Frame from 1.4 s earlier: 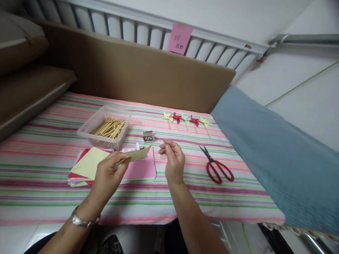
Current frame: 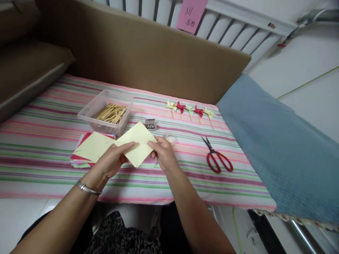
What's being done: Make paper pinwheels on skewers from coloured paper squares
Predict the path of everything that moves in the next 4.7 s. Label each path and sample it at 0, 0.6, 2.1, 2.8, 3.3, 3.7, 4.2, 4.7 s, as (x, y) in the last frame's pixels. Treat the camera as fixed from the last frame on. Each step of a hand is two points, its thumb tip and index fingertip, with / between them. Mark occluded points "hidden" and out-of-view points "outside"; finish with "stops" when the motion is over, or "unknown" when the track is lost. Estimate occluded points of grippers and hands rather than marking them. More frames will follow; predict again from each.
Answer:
pale yellow paper square with diagonal cuts: (137, 143) (128, 138) (136, 142) (138, 143) (137, 144) (137, 145) stops
left hand: (136, 142)/(139, 138) (133, 139)/(130, 132) (139, 144)/(138, 138) (140, 144)/(140, 140) (141, 145)/(141, 142) (141, 145)/(141, 142) (141, 145)/(141, 143) (142, 149)/(138, 141)
right hand: (148, 141)/(149, 142) (138, 153)/(131, 151) (140, 150)/(140, 152) (143, 148)/(143, 150) (142, 149)/(141, 147) (142, 149)/(142, 151) (144, 148)/(143, 149) (146, 147)/(149, 137)

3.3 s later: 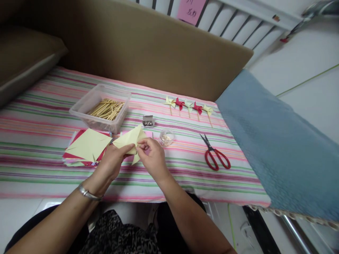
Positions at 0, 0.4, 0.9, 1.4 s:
right hand: (138, 147)/(137, 145) (138, 147)/(138, 149) (140, 146)/(140, 147) (142, 145)/(146, 134)

